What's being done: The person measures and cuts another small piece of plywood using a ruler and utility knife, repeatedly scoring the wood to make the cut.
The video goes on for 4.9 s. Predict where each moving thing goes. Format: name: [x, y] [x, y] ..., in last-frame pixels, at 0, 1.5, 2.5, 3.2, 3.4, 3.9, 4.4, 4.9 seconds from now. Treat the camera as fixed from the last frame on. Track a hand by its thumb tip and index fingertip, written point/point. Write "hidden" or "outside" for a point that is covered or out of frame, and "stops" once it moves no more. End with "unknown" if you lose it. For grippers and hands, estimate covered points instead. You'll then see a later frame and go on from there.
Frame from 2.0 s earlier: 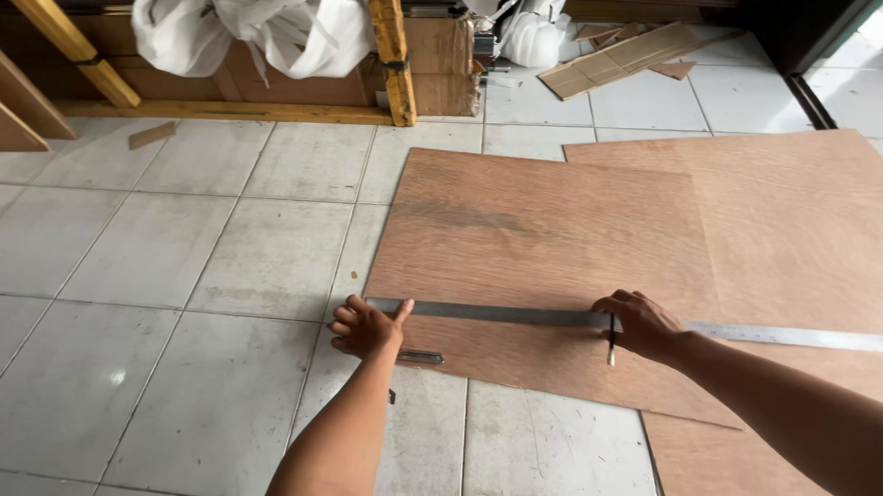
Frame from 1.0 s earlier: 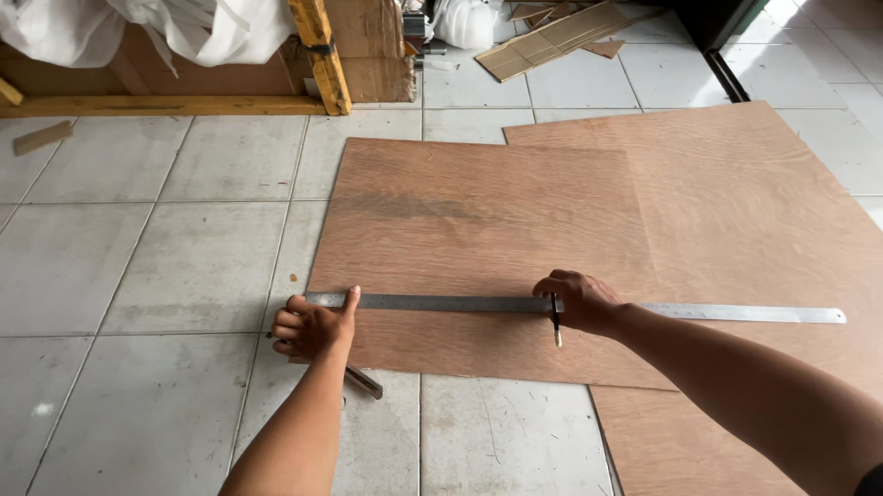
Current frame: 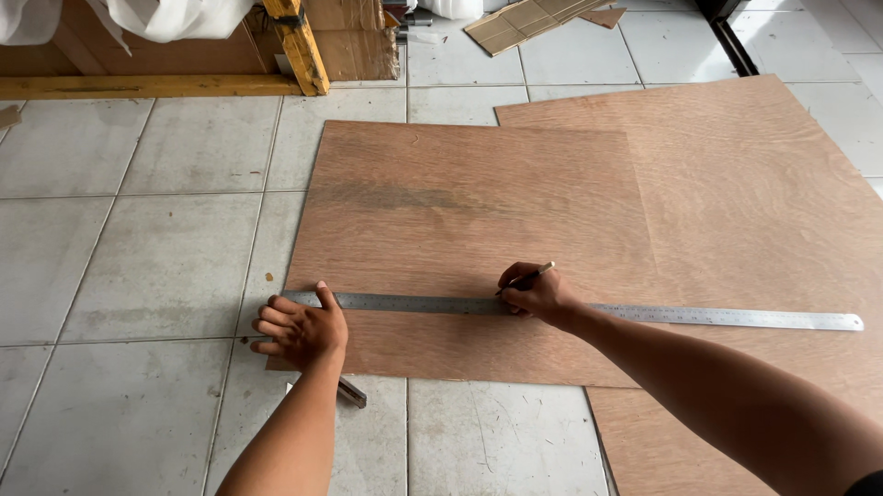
long steel ruler: [497, 306] [564, 309] [570, 308] [572, 309] [571, 308] [512, 305] [516, 232] [491, 253]
smaller plywood sheet with dark stain: [472, 245] [472, 245] [472, 245] [472, 245] [472, 245] [472, 245] [467, 246] [480, 337]
black pen with white end: [527, 277] [494, 275] [494, 272] [494, 273] [495, 273] [529, 294] [536, 238] [507, 250]
left hand: [320, 287]/[277, 303] [320, 288]/[279, 302] [321, 288]/[280, 301] [321, 287]/[279, 300] [322, 287]/[280, 299] [396, 272]/[367, 250] [465, 295]/[454, 263] [451, 345]/[431, 324]
right hand: [500, 293]/[499, 284] [475, 293]/[468, 288] [477, 291]/[469, 287] [478, 291]/[471, 288] [477, 289]/[470, 286] [513, 317]/[515, 293] [515, 248]/[519, 230] [503, 257]/[489, 254]

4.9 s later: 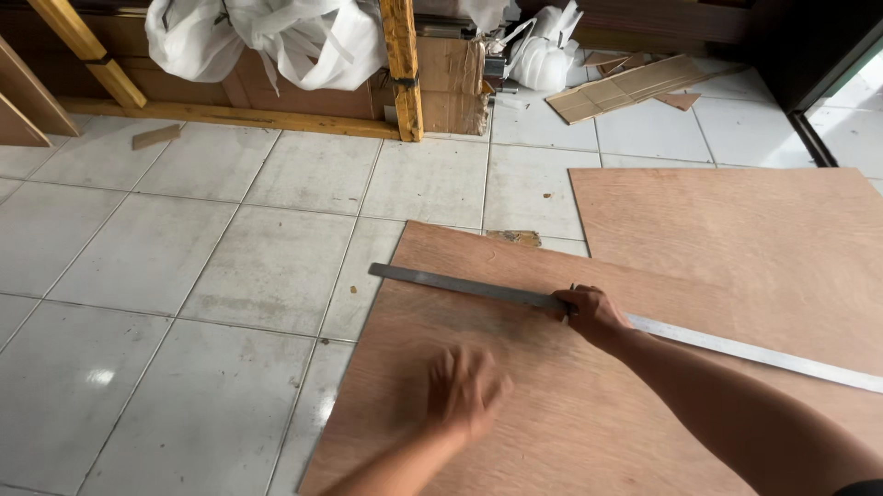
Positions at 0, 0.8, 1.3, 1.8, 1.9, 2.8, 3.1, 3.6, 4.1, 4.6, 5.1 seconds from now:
long steel ruler: [552, 303] [567, 265] [624, 288] [625, 289] [625, 289] [621, 288] [620, 287] [586, 259] [527, 286] [305, 287] [268, 315]
smaller plywood sheet with dark stain: [538, 379] [535, 363] [535, 363] [535, 363] [535, 363] [535, 363] [535, 363] [535, 363] [500, 366] [354, 324] [321, 315]
black pen with white end: [568, 303] [585, 302] [581, 278] [574, 278] [574, 279] [573, 278] [572, 278] [589, 293] [541, 308] [390, 304] [338, 303]
left hand: [508, 382]/[489, 360] [417, 263]/[383, 262] [417, 263]/[383, 265] [418, 264]/[383, 265] [418, 263]/[384, 266] [419, 262]/[384, 265] [418, 263]/[384, 265] [422, 263]/[389, 260] [445, 364]/[435, 311] [301, 340]/[275, 307] [271, 425]/[253, 423]
right hand: [563, 309]/[550, 304] [564, 318]/[569, 290] [569, 263]/[556, 273] [550, 281]/[549, 282] [552, 282]/[550, 283] [550, 283]/[551, 284] [552, 282]/[553, 283] [568, 302]/[573, 289] [523, 311]/[531, 304] [372, 310]/[378, 295] [342, 296]/[328, 286]

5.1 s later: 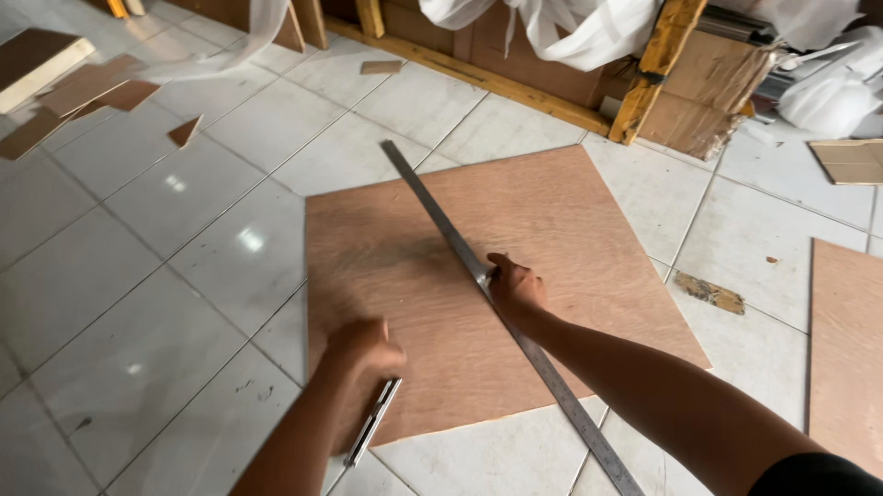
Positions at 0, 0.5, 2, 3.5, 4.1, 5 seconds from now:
long steel ruler: [483, 278] [511, 321] [325, 300] stops
smaller plywood sheet with dark stain: [476, 282] [473, 287] [309, 256] [320, 214] stops
black pen with white end: [491, 277] [513, 294] [543, 278] hidden [549, 296] [549, 296]
metal utility knife: [374, 420] [423, 390] [429, 246] stops
loose snap-off knife blade: hidden hidden hidden [308, 318] [395, 347] [403, 268]
left hand: [400, 361]/[383, 350] [430, 365]/[422, 346] [415, 326]/[390, 318] [356, 327]/[353, 311] [400, 367]/[388, 350] [368, 217]/[369, 210]
right hand: [499, 272]/[487, 257] [515, 292]/[508, 293] [510, 294]/[502, 277] [485, 219]/[491, 224] [472, 321]/[463, 308] [404, 290]/[412, 281]

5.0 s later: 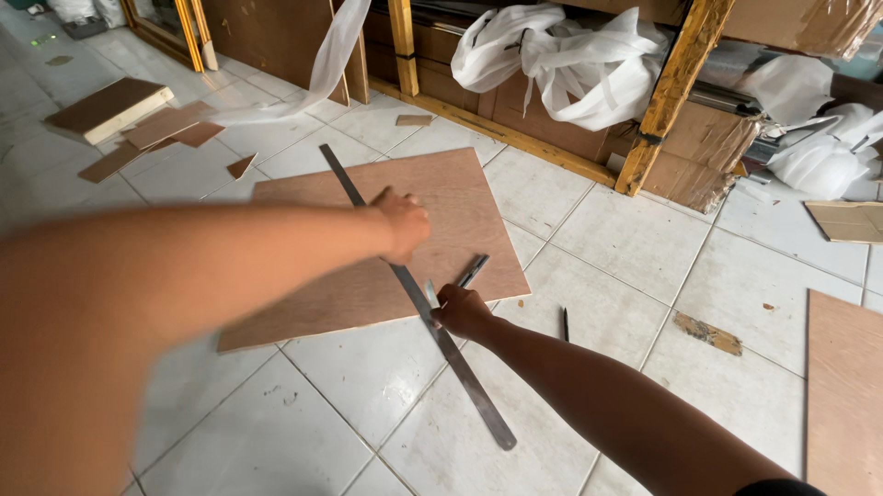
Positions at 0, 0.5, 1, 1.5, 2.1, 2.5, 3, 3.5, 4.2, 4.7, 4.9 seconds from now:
long steel ruler: [411, 285] [351, 225] [276, 247] [286, 238] [283, 234] [292, 235] [304, 243] [306, 256] [311, 272] [318, 284] [316, 284]
smaller plywood sheet with dark stain: [373, 248] [372, 242] [378, 301] stops
loose snap-off knife blade: [432, 296] [425, 325] [406, 321] [413, 333] [413, 337] [416, 337] [425, 335] [459, 330] stops
left hand: [407, 248]/[407, 242] [370, 279]/[362, 272] [384, 346]/[375, 349] [383, 302]/[368, 274] [375, 297]/[364, 261] [377, 296]/[366, 261] [380, 298]/[349, 255] [376, 306]/[353, 257] stops
right hand: [431, 317]/[439, 310] [437, 335]/[441, 336] [404, 323]/[421, 340] [419, 347]/[425, 345] [423, 346]/[427, 345] [425, 345]/[429, 344] [434, 342]/[435, 343] [419, 393]/[423, 368] [432, 427]/[430, 390] [435, 420]/[437, 397] [438, 422]/[437, 405]

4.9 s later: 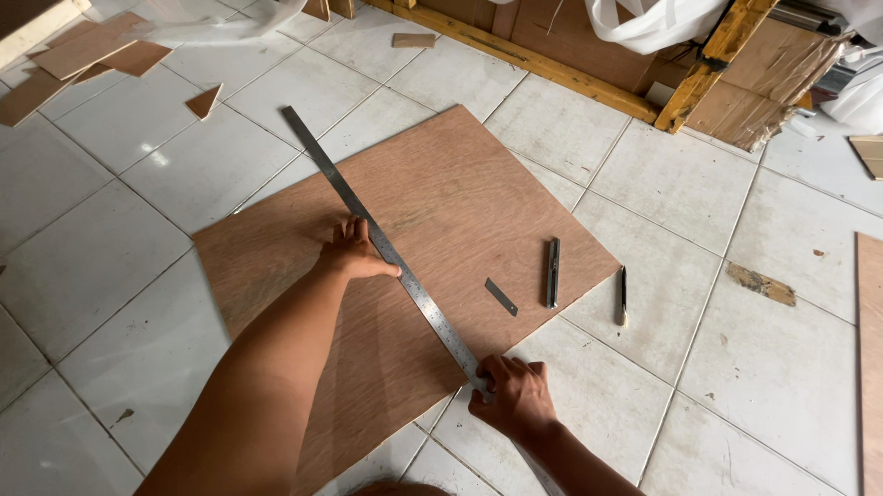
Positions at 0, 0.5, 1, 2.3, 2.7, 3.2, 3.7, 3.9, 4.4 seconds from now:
long steel ruler: [419, 296] [418, 296] [416, 298] [410, 289] [410, 288] [394, 267] [374, 236] stops
loose snap-off knife blade: [501, 296] [501, 296] [501, 296] [500, 297] [499, 292] [422, 253] [371, 186] [344, 166] [343, 170]
left hand: [401, 272]/[361, 217] [400, 273]/[361, 217] [398, 273]/[360, 218] [397, 274]/[364, 230] [392, 272]/[366, 234] [383, 262]/[356, 211] [373, 257]/[358, 214] stops
right hand: [487, 397]/[484, 380] [479, 395]/[477, 369] [472, 408]/[477, 380] [506, 310]/[512, 297] [503, 313]/[508, 307] [417, 252]/[422, 261] [371, 187]/[376, 197] [342, 163]/[353, 176] [351, 177]/[364, 170]

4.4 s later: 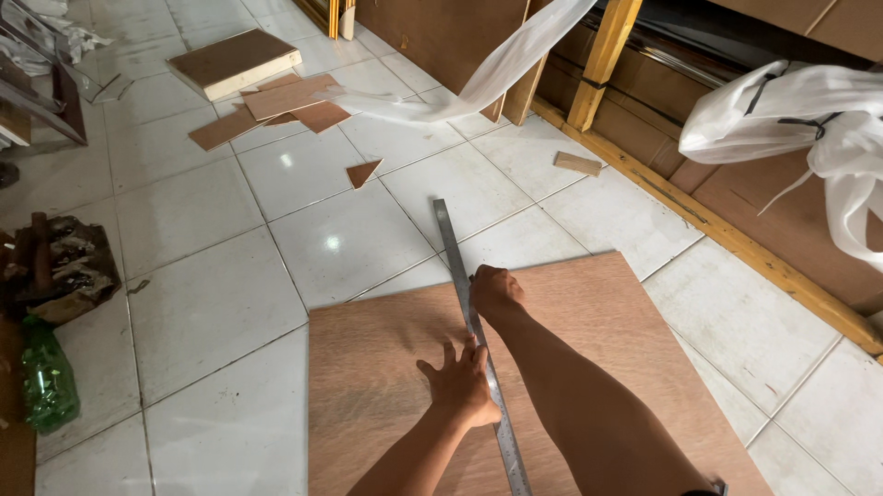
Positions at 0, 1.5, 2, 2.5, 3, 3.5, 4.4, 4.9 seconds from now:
long steel ruler: [490, 375] [498, 416] [502, 415] [498, 398] [500, 421] [511, 435] stops
metal utility knife: [719, 488] [719, 488] [719, 488] [719, 488] [719, 488] outside [689, 490] outside
loose snap-off knife blade: [472, 280] hidden hidden [501, 331] [553, 374] [665, 472] [636, 447] [654, 455]
left hand: [485, 415]/[481, 351] [496, 408]/[477, 343] [497, 409]/[482, 346] [497, 410]/[479, 346] [503, 389]/[495, 339] [662, 476]/[640, 458] [643, 454]/[625, 443] [662, 459]/[637, 441]
right hand: [477, 290]/[492, 284] [491, 364]/[502, 353] [501, 361]/[498, 354] [495, 339]/[502, 340] [559, 378]/[556, 373] outside/[693, 476] outside [697, 484]/[684, 486]

